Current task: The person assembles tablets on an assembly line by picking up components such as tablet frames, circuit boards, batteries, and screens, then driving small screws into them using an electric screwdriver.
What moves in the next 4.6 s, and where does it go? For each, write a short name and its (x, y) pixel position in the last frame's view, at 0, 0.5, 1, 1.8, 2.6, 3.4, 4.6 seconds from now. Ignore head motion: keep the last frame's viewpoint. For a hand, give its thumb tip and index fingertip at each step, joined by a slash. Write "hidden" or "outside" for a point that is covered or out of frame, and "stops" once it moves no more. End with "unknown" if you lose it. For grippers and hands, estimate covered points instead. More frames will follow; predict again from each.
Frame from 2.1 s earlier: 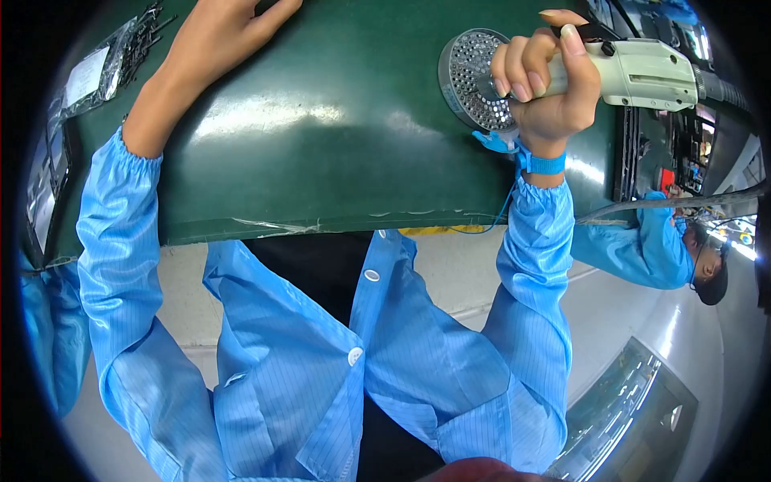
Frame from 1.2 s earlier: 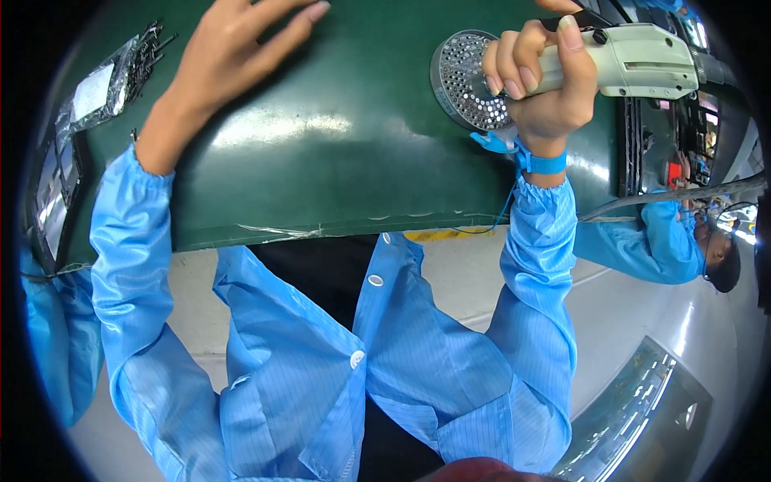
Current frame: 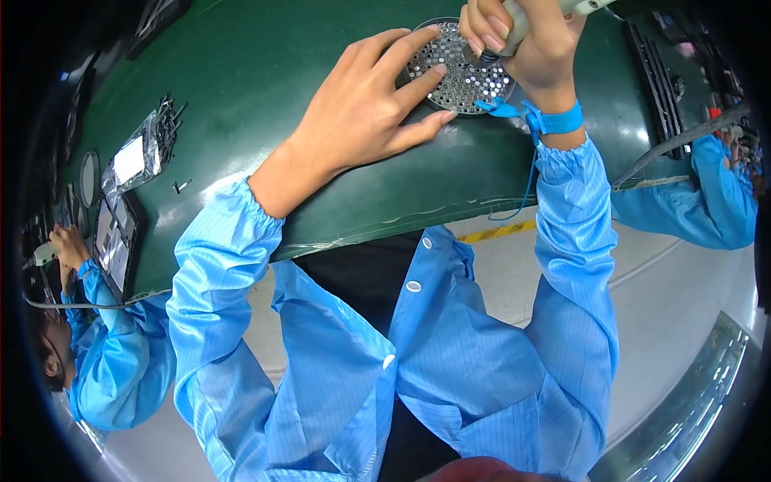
pale green electric screwdriver: (557, 7) (520, 26) (522, 31) (527, 31) hidden (527, 24) outside
left hand: (444, 116)/(437, 73) (442, 111)/(435, 68) (443, 114)/(438, 71) (443, 90)/(432, 34) (443, 92)/(442, 42) (453, 102)/(461, 34) (459, 103)/(454, 45)

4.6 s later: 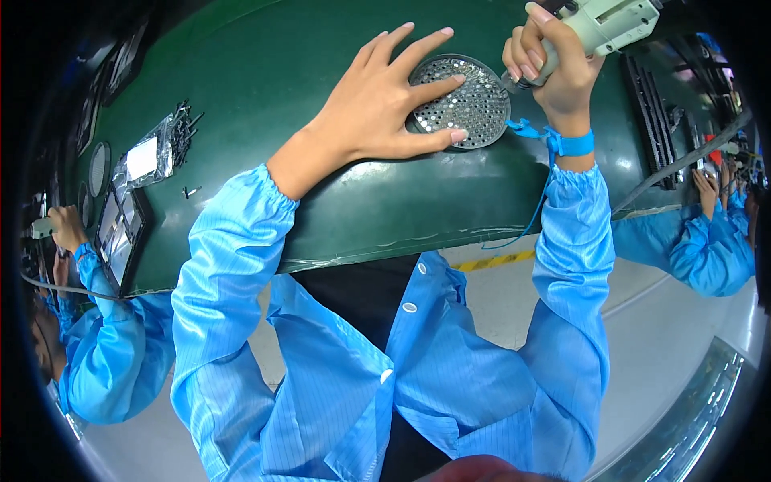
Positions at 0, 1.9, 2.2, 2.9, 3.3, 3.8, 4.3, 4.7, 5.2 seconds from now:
left hand: (457, 136)/(456, 80) (444, 122)/(436, 79) (439, 113)/(434, 67) (438, 123)/(436, 79) (432, 125)/(429, 83) (432, 130)/(429, 89) (383, 42)/(378, 6) outside outside

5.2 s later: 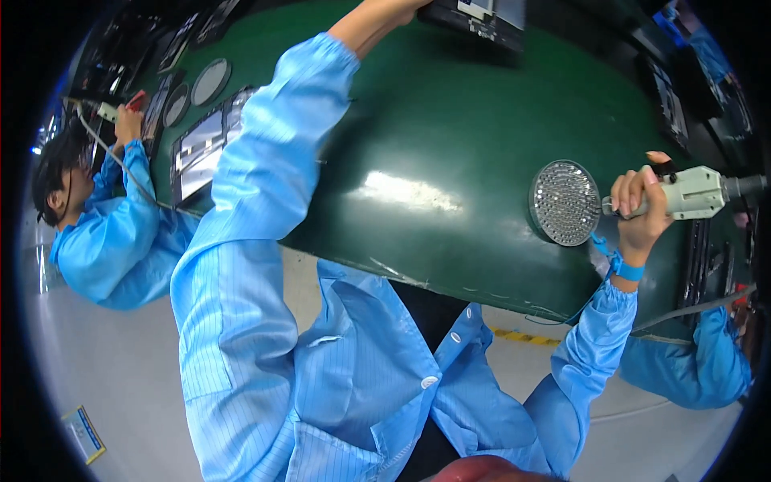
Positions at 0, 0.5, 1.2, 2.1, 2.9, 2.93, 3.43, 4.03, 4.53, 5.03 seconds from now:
pale green electric screwdriver: (684, 195) (685, 198) (686, 195) (686, 195) (682, 187) (684, 190) (683, 184) (497, 20) (464, 31) (478, 27)
open tablet with black frame and silver battery: (476, 18) (437, 201) (437, 201) (439, 198) (427, 195) (429, 196) (456, 223) (482, 229) stops
small black plastic bracket: (309, 162) (309, 162) (385, 88) (405, 95) (400, 88) (403, 89) (416, 111) (422, 126) stops
left hand: outside (365, 192)/(354, 170) (383, 93)/(382, 96) (403, 94)/(400, 93) (395, 94)/(396, 85) (394, 94)/(396, 85) (403, 117)/(410, 111) (419, 119)/(430, 121) (416, 120)/(425, 117) (414, 121)/(424, 117)
right hand: (650, 170)/(648, 147) (653, 174)/(647, 146) (652, 171)/(647, 142) (653, 171)/(643, 144) (648, 169)/(637, 180) (647, 170)/(635, 170) (654, 162)/(634, 134) (446, 13)/(424, 20) (415, 29)/(401, 34) (451, 19)/(412, 19)

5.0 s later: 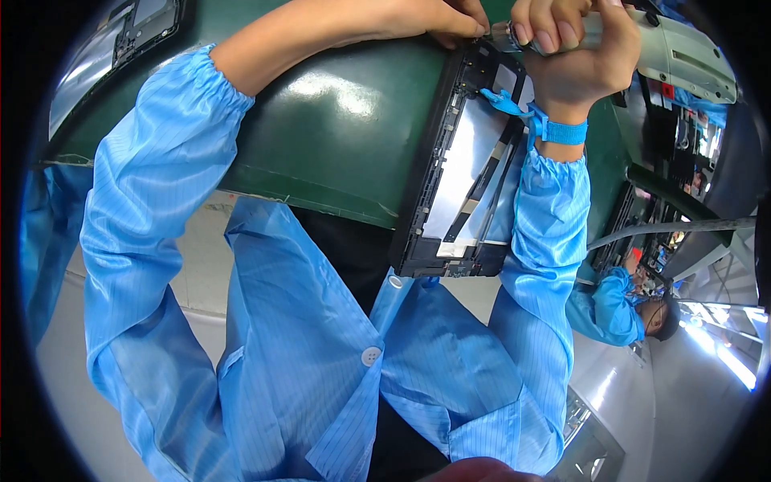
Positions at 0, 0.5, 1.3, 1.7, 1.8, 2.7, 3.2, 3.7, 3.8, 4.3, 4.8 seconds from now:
pale green electric screwdriver: (660, 48) (646, 32) (608, 38) (529, 34) (531, 31) (665, 192) (658, 180) (655, 184) (659, 182) (660, 188) (658, 180)
open tablet with black frame and silver battery: (472, 163) (466, 161) (457, 158) (458, 151) (451, 144) outside outside outside outside hidden hidden
open tablet with black frame and silver battery: hidden hidden hidden hidden hidden hidden (570, 5) (603, 8) (550, 18) (460, 133) (460, 133)
left hand: (480, 31)/(480, 29) (476, 28)/(472, 25) (455, 7)/outside (436, 282)/(463, 214) (430, 268)/(459, 205) outside outside (619, 5)/outside (564, 24)/outside outside outside
right hand: (628, 4)/outside outside outside outside outside (652, 156)/(651, 135) (634, 140)/(636, 124) (636, 149)/(637, 130) (638, 148)/(639, 128) (641, 155)/(643, 133) (632, 147)/(617, 155)

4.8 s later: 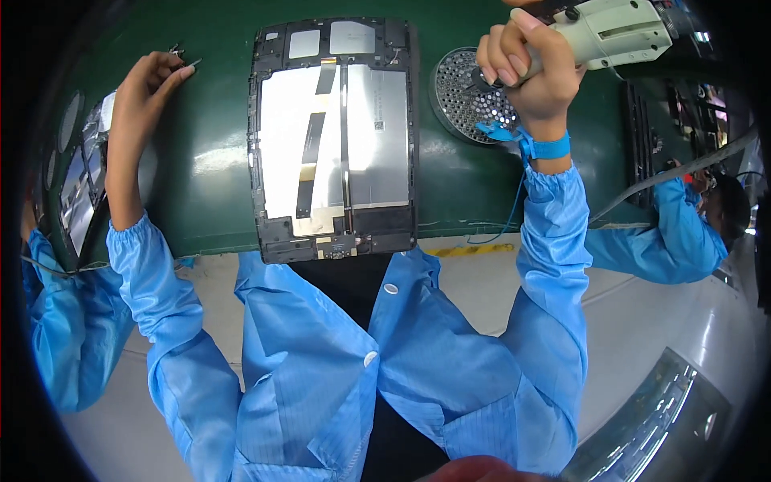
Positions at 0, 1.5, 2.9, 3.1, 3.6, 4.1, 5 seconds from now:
pale green electric screwdriver: (600, 35) (572, 23) (611, 43) outside hidden outside outside
open tablet with black frame and silver battery: (334, 139) (334, 139) (349, 158) (348, 161) (355, 164) (348, 167) (345, 166)
small black plastic bracket: (194, 64) (172, 40) (285, 49) (288, 56) (295, 52) stops
left hand: (186, 73)/(177, 67) (156, 71)/(157, 52) (275, 50)/(285, 48) (275, 54)/(285, 55) (287, 51)/(301, 51) (285, 51)/(300, 51) (280, 46)/(293, 47)
right hand: (529, 18)/(528, 43) outside/(486, 5) (566, 19)/outside outside outside outside outside

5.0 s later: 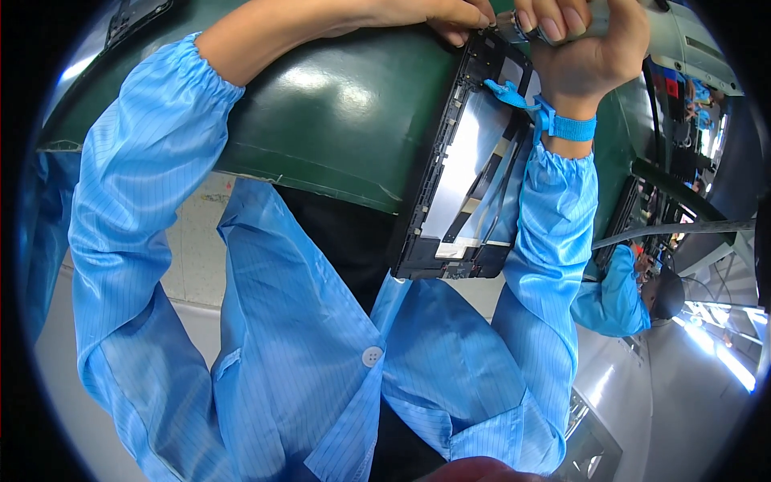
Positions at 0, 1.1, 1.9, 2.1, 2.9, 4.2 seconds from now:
pale green electric screwdriver: (666, 36) (631, 32) (692, 132) (682, 144) (667, 197) (656, 183)
open tablet with black frame and silver battery: (472, 163) (470, 160) (457, 133) (535, 13) hidden hidden
left hand: (489, 19)/(480, 21) (484, 19)/(477, 26) (421, 250)/(462, 180) (464, 77)/(492, 6) outside (539, 80)/(544, 64)

